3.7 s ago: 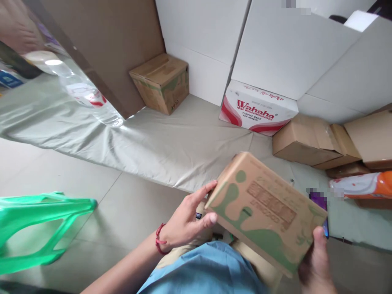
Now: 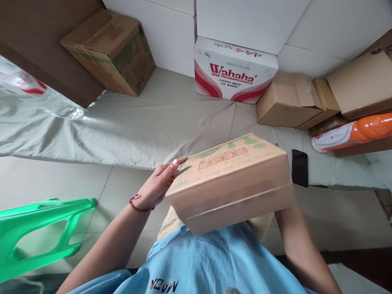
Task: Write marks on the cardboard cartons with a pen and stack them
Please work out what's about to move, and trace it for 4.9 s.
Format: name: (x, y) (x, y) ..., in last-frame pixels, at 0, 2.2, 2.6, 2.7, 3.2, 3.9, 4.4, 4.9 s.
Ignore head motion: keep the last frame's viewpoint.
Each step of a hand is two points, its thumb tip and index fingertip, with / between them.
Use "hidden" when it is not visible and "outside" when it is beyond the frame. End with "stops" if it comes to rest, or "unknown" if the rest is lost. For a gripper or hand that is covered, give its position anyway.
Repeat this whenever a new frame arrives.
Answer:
brown carton with green coconut print: (233, 184) (248, 155) (249, 156) (250, 158) (248, 162) stops
clear pen with dark grip: hidden hidden (323, 88) (296, 89) (250, 99) (248, 104) stops
left hand: (182, 160)/(191, 161) (251, 197)/(255, 180) (246, 204)/(250, 185) (245, 204)/(249, 186) (249, 208)/(249, 189) stops

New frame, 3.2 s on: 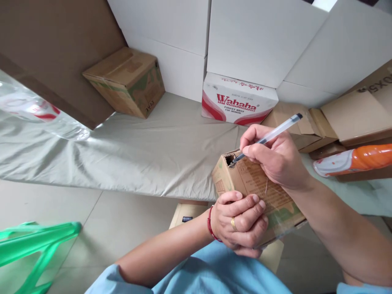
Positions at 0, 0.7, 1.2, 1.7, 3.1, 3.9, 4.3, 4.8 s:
right hand: (242, 148)/(248, 154) (240, 155)/(245, 161) (240, 155)/(244, 161) (241, 153)/(247, 160) (244, 143)/(248, 148) (236, 146)/(239, 154) (237, 147)/(242, 155) (237, 150)/(242, 157)

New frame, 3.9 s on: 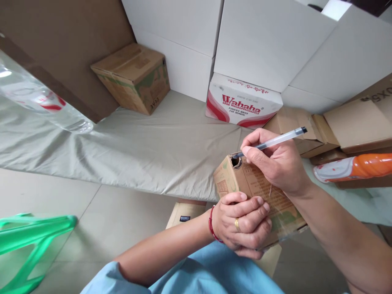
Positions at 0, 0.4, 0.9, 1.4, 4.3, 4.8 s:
brown carton with green coconut print: (261, 197) (261, 197) (260, 196) (261, 197) (260, 191) (241, 195)
left hand: (266, 255)/(265, 230) (268, 259)/(265, 229) (268, 257)/(264, 230) (269, 257)/(264, 229) (241, 243)/(228, 209) (237, 235)/(216, 179)
right hand: (242, 147)/(244, 155) (243, 148)/(247, 156) (243, 151)/(248, 159) (246, 151)/(252, 160) unknown

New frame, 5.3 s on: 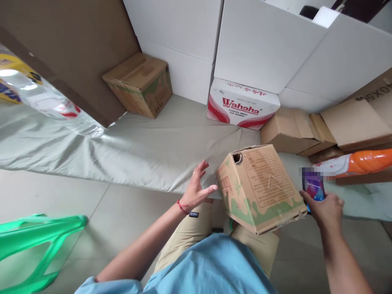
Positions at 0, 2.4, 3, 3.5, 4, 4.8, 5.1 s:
small plain brown carton: (282, 131) (282, 131) (277, 131) (283, 171) (239, 209) (241, 203) (242, 204)
black smartphone: (314, 188) (307, 197) stops
left hand: (215, 187)/(206, 160) (146, 158)/(131, 149) (171, 164)/(171, 162) (165, 163)/(166, 164) (189, 194)/(199, 185) (198, 192)/(204, 186) (196, 192)/(208, 193)
right hand: (303, 191)/(322, 193) (292, 157)/(309, 154) (271, 140)/(294, 133) (315, 191)/(312, 181) (268, 201)/(254, 200) (286, 217)/(280, 191) (274, 218)/(276, 189)

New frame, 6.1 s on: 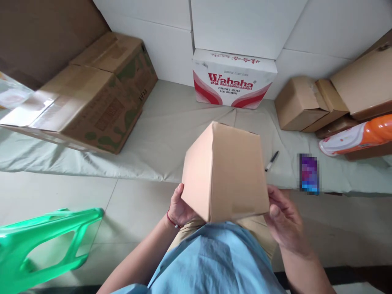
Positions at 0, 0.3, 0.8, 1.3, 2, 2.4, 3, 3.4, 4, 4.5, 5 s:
small plain brown carton: (225, 173) (242, 176) (244, 184) (257, 209) (214, 186) (224, 173) (231, 173) (231, 170) (226, 169) (226, 171) (226, 172)
clear pen with dark grip: (271, 161) (271, 161) hidden hidden hidden (288, 149) (303, 147) (289, 147) (291, 150) (289, 151) (295, 154)
right hand: (274, 207)/(257, 184) (294, 190)/(288, 172) (287, 181)/(276, 176) (297, 187)/(280, 185) (279, 160)/(276, 154) (284, 158)/(286, 157) (275, 148)/(273, 148) (258, 142)/(257, 148) (259, 144)/(257, 152) (258, 145)/(257, 153) (262, 149)/(258, 157)

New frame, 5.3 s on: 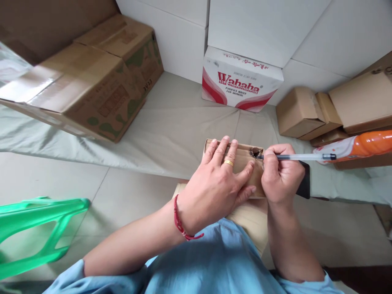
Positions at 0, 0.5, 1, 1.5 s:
clear pen with dark grip: (297, 157) (310, 162) (303, 159) (304, 163)
right hand: (270, 151)/(264, 158) (281, 151)/(276, 157) (275, 151)/(271, 158) (274, 153)/(270, 160)

